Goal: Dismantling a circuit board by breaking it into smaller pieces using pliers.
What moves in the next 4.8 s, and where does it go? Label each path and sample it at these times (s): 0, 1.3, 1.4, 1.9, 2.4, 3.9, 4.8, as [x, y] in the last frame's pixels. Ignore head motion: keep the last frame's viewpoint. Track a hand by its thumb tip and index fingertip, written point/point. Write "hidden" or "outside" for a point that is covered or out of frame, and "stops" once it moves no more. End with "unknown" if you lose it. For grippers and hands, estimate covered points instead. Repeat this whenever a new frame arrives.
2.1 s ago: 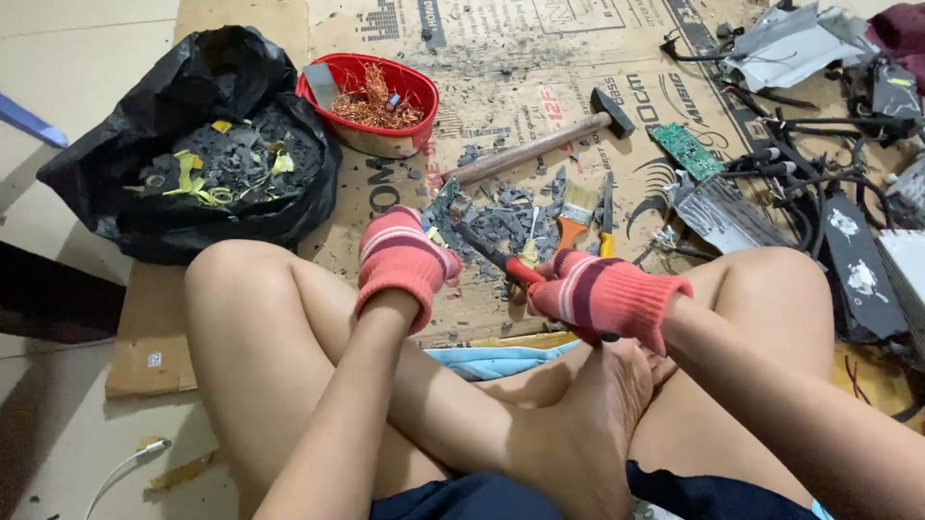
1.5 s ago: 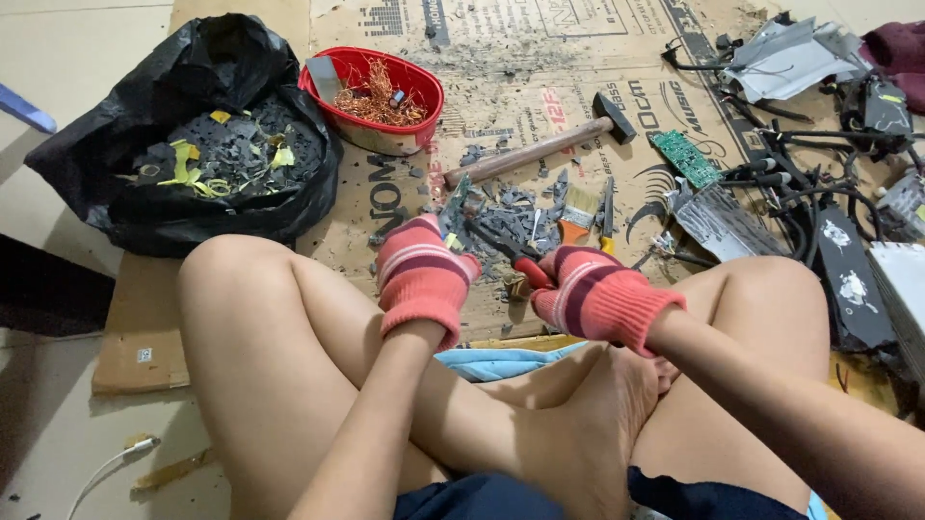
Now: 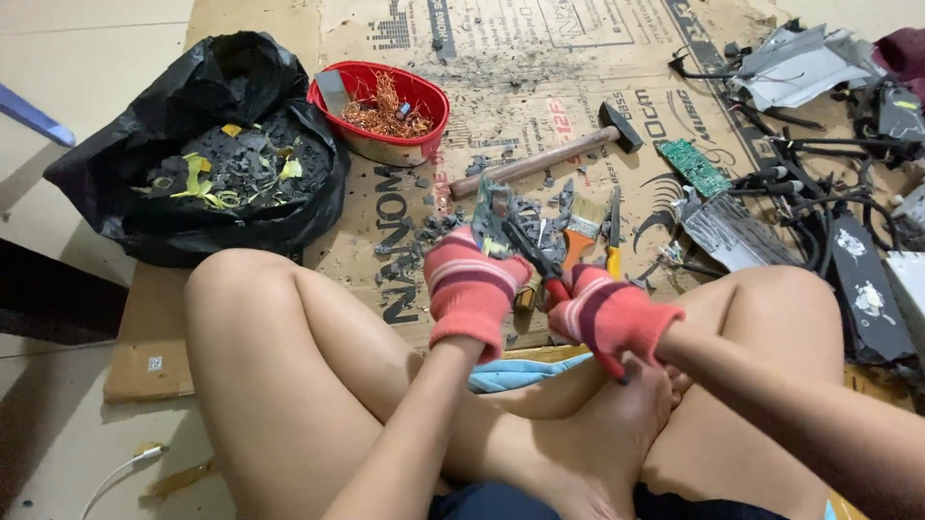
red and black pliers: [551, 277] [553, 264] [553, 267] [554, 276] [572, 276] [628, 198] [628, 198]
circuit board with grey coating: [491, 224] [472, 246] [478, 247] [485, 240] [479, 247] [512, 262] [512, 262]
small copper-wound coil: hidden hidden hidden hidden hidden [531, 273] [523, 292]
left hand: [511, 257]/[478, 246] [504, 272]/[463, 261] [502, 278]/[495, 277] [515, 272]/[499, 270] [487, 277]/[459, 277] [533, 263]/[516, 272] [511, 259]/[506, 275]
right hand: [575, 343]/[559, 329] [563, 313]/[566, 306] [556, 313]/[569, 311] [581, 338]/[567, 343] [606, 310]/[587, 324] [540, 273]/[540, 254] [542, 285]/[527, 287]

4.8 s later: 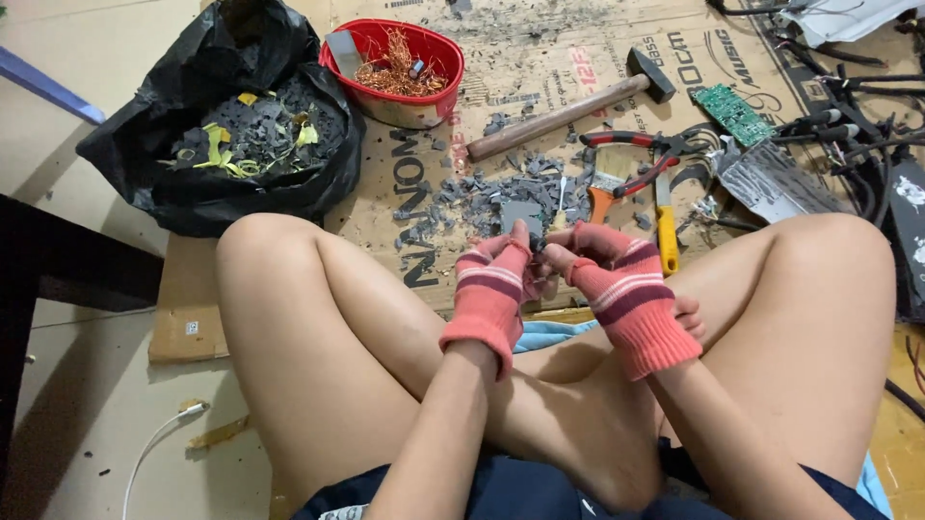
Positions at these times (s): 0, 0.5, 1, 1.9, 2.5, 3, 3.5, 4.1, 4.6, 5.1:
yellow-handled knife: [665, 212] [665, 212] [665, 212] [666, 186] [555, 228] [544, 232] [536, 204] [545, 220] [543, 235] [559, 269]
small copper-wound coil: [538, 253] [542, 256] [541, 259] [533, 266] [542, 241] [532, 242] [538, 243] [539, 233] stops
left hand: [525, 219]/[522, 236] [524, 233]/[535, 257] [518, 238]/[526, 260] [529, 237]/[528, 245] [530, 239]/[536, 229] [530, 246]/[522, 223] [520, 250]/[527, 229] [524, 232]/[528, 220] [525, 229]/[522, 219] [517, 223]/[528, 221]
right hand: [556, 245]/[541, 247] [554, 247]/[551, 245] [541, 265]/[546, 250] [624, 233]/[653, 240] [558, 251]/[552, 227] [553, 255]/[543, 226] [557, 244]/[554, 225] [553, 246]/[552, 223] [556, 247]/[553, 229] [539, 241]/[550, 233]

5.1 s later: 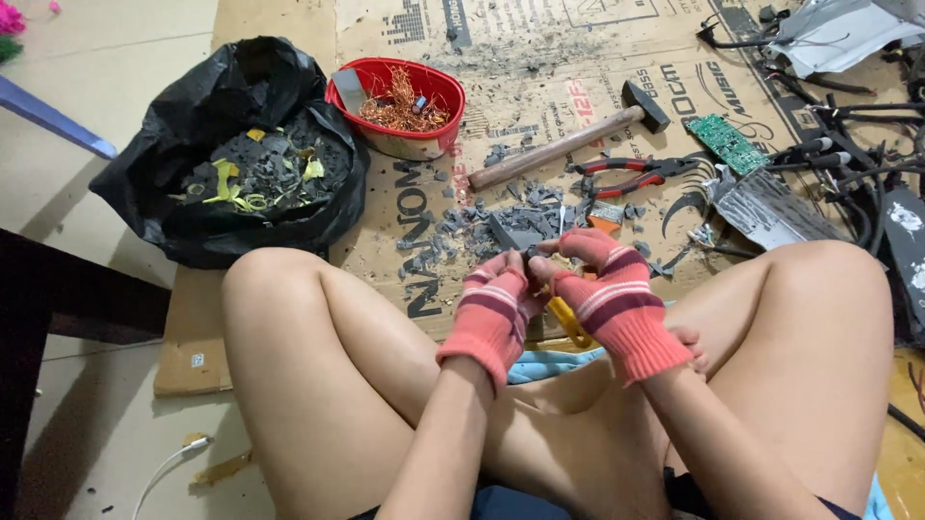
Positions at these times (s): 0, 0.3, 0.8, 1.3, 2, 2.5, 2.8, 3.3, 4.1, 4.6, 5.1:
yellow-handled knife: [551, 293] [539, 274] stops
small copper-wound coil: [529, 260] [550, 264] [568, 275] [564, 275] [566, 295] [562, 284] [558, 288] [566, 294] [549, 279] [557, 275] [571, 282]
left hand: [511, 249]/[522, 246] [532, 257]/[541, 260] [557, 258]/[550, 255] [553, 269]/[541, 264] [556, 297]/[551, 282] [574, 291]/[559, 261] [573, 292]/[563, 277] [566, 287]/[567, 277] [555, 282]/[552, 264] [565, 283]/[564, 271] [574, 291]/[568, 274]
right hand: [531, 266]/[542, 258] [561, 267]/[563, 263] [586, 280]/[588, 288] [579, 263]/[580, 278] [581, 285]/[574, 293] [582, 280]/[576, 292] [577, 283]/[572, 295] [574, 291]/[576, 290] [560, 282]/[557, 305] [572, 279]/[562, 298] [590, 287]/[582, 299]

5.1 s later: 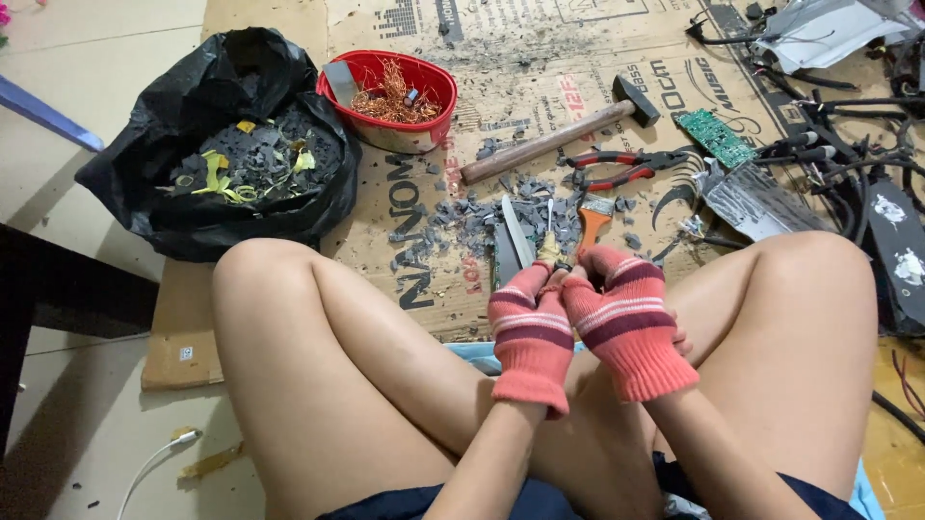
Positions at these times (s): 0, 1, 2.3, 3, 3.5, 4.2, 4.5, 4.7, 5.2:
small copper-wound coil: [562, 270] [562, 261] [546, 273] [554, 290] [554, 284] [554, 284] [549, 285] [551, 287] [551, 293]
left hand: [565, 279]/[560, 263] [567, 272]/[554, 268] [555, 286]/[545, 271] [556, 263]/[548, 263] [553, 272]/[550, 278] [548, 293]/[553, 283] [542, 294]/[554, 287] [544, 290]/[543, 300] [543, 293]/[547, 297]
right hand: [582, 275]/[574, 287] [572, 257]/[572, 291] [553, 259]/[549, 284] [562, 287]/[557, 296] [560, 300]/[560, 303] [558, 305]/[562, 311] [546, 302]/[549, 317] [564, 302]/[570, 322] [559, 308]/[567, 325]

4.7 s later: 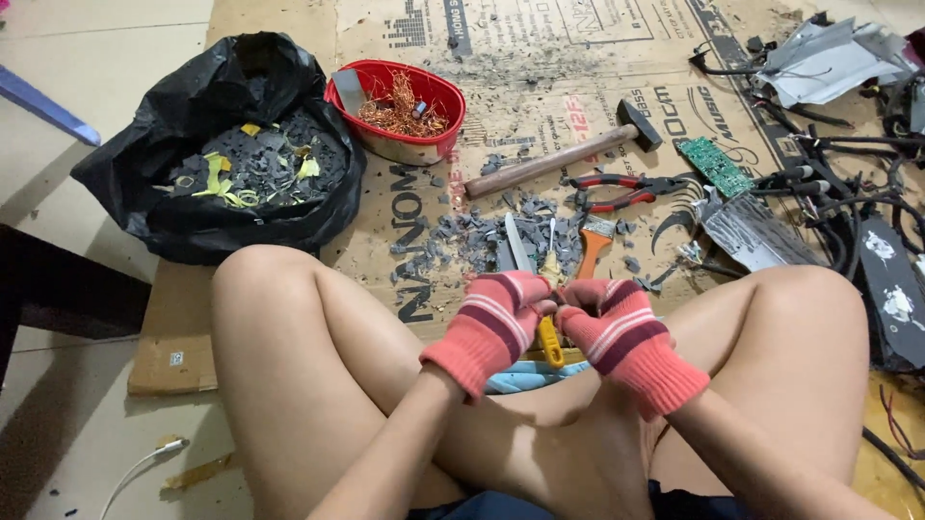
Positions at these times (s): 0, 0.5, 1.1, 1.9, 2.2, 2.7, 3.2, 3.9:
left hand: [546, 303]/[545, 313] [546, 306]/[550, 311] [542, 316]/[536, 317] [558, 307]/[560, 287] [560, 317]/[565, 298] [561, 316]/[563, 305] [558, 304]/[559, 291] [547, 313]/[545, 289]
right hand: [566, 316]/[572, 336] [561, 322]/[569, 338] [557, 322]/[570, 337] [577, 325]/[573, 316] [569, 324]/[568, 322] [565, 324]/[564, 328] [567, 307]/[561, 311] [548, 308]/[554, 326]

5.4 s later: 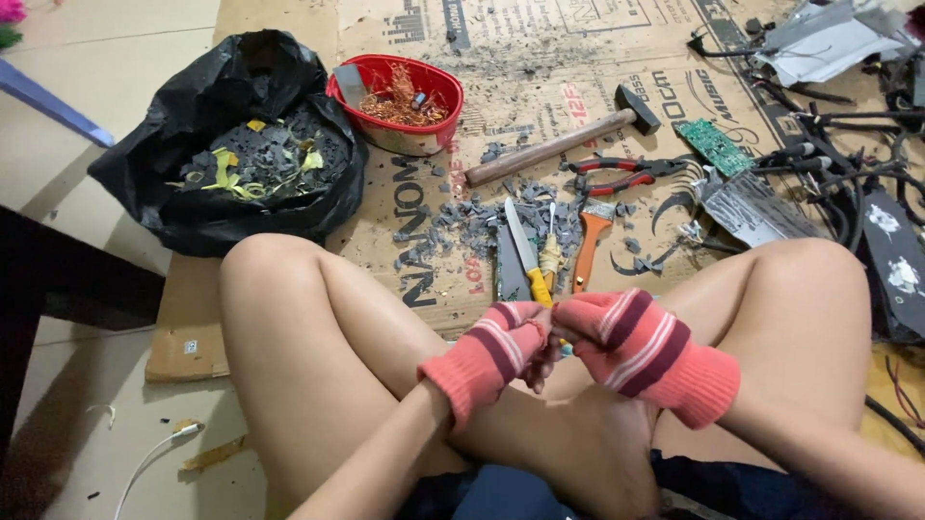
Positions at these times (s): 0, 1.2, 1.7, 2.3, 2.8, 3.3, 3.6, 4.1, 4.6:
small copper-wound coil: [552, 324] [562, 348] [592, 248] [580, 266] [588, 264] [580, 264] [581, 269] [590, 269] [603, 254]
left hand: [552, 312]/[557, 316] [539, 346]/[524, 372] [534, 291]/[544, 294] [589, 280]/[575, 260] [584, 278]/[581, 261] [574, 276]/[575, 253] [578, 284]/[581, 256] [583, 280]/[580, 262] [603, 278]/[595, 248]
right hand: [573, 345]/[576, 349] [578, 351]/[609, 371] [600, 255]/[618, 276] [603, 256]/[598, 261] [597, 275]/[597, 259] [583, 281]/[589, 256] [593, 272]/[598, 255] [598, 262]/[590, 284] [616, 253]/[604, 252]

